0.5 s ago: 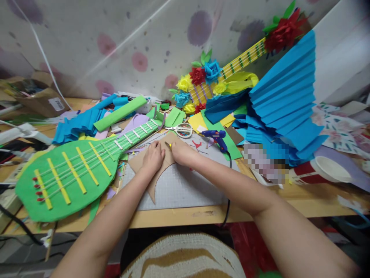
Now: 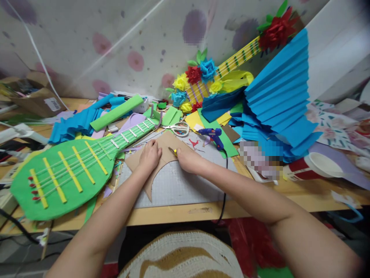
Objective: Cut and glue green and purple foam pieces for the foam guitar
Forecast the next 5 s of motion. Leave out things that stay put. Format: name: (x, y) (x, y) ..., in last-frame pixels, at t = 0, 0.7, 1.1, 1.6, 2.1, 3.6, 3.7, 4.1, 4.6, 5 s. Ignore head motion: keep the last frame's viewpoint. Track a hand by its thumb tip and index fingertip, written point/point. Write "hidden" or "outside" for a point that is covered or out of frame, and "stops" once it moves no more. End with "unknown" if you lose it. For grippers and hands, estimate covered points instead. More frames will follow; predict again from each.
yellow utility knife: (174, 152) (190, 166) (201, 147) hidden hidden (212, 164) stops
large curved brown cardboard sheet: (154, 161) (156, 158) (158, 155) (159, 156) (154, 155) (143, 165) (143, 164) (101, 97) (98, 118) (98, 118)
small brown cardboard piece: hidden hidden hidden hidden (178, 144) (186, 148) (186, 148) (185, 150) stops
left hand: (160, 148)/(159, 143) (160, 148)/(159, 144) (173, 162)/(160, 141) (172, 165)/(166, 135) (172, 157)/(163, 123) (165, 168)/(161, 140) (165, 165)/(160, 135) (138, 102)/(108, 65) unknown
right hand: (182, 157)/(179, 154) (200, 173)/(193, 165) (204, 156)/(203, 149) (191, 143)/(191, 139) unknown

